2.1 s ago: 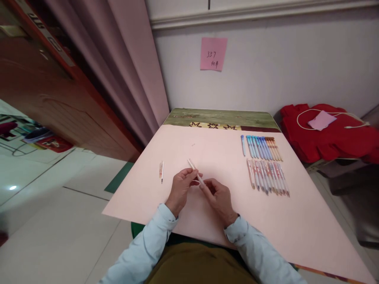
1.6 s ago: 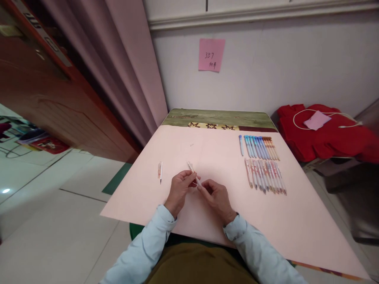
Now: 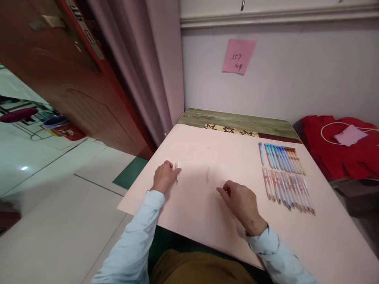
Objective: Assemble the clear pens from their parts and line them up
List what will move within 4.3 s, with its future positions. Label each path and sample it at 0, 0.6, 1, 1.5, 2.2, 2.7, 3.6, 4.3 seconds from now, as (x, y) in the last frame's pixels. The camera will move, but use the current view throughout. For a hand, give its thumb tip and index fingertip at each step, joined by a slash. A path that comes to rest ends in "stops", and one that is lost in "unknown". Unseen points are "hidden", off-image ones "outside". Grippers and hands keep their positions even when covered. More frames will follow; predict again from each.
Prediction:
clear pen barrel with orange print: (175, 167) (174, 167) (169, 165) (178, 166) (215, 149) (219, 146) (223, 153) (220, 154)
thin white pen refill: (177, 174) (177, 174) (177, 174) (176, 170) (219, 157) (223, 155) (220, 160) (224, 165)
translucent pen grip tip: (208, 174) (208, 174) (208, 174) (217, 175) (230, 178) (232, 176) (236, 169) (233, 176)
left hand: (179, 170)/(174, 169) (176, 172)/(175, 175) (172, 167)/(171, 168) (178, 174)/(176, 173) (219, 151)/(215, 155) (223, 150)/(218, 153) (220, 151)/(222, 156) (218, 154)/(219, 154)
right hand: (220, 188)/(225, 193) (201, 192)/(206, 197) (213, 177)/(217, 182) (217, 179)/(219, 183) (230, 179)/(227, 181) (233, 176)/(229, 178) (238, 174)/(236, 172) (233, 178)/(230, 178)

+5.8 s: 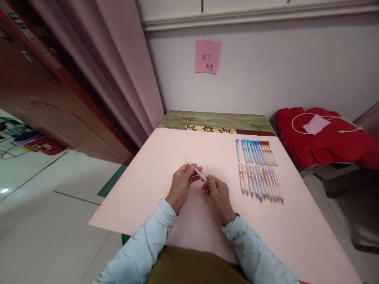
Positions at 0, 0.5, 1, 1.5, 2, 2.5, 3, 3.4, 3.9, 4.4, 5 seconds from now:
clear pen barrel with orange print: (189, 163) (190, 163) (191, 163) (194, 163) (194, 164) (210, 174) (237, 172) (239, 171) stops
translucent pen grip tip: (205, 180) (205, 179) (204, 179) (201, 180) (202, 182) (210, 190) (237, 188) (237, 189) (240, 189) stops
left hand: (195, 165)/(196, 167) (196, 166)/(197, 168) (196, 167)/(198, 168) (199, 168)/(199, 171) (199, 170)/(199, 173) (216, 177)/(210, 178) (242, 178)/(238, 172) (240, 176)/(241, 175) (235, 160)/(235, 159) (241, 151)/(240, 149) (246, 153)/(242, 152)
right hand: (208, 176)/(204, 182) (207, 177)/(203, 186) (204, 180)/(204, 183) (203, 180)/(200, 188) (201, 183)/(202, 188) (235, 189)/(234, 190) (281, 184)/(281, 186) (278, 183)/(278, 182) stops

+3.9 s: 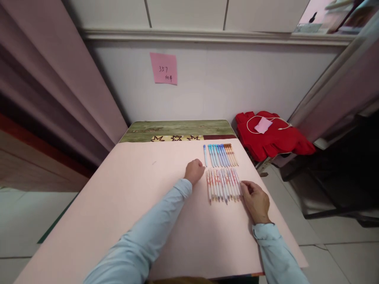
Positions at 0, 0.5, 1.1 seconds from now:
left hand: (203, 169)/(203, 168) (208, 159)/(208, 156) (212, 160)/(210, 160)

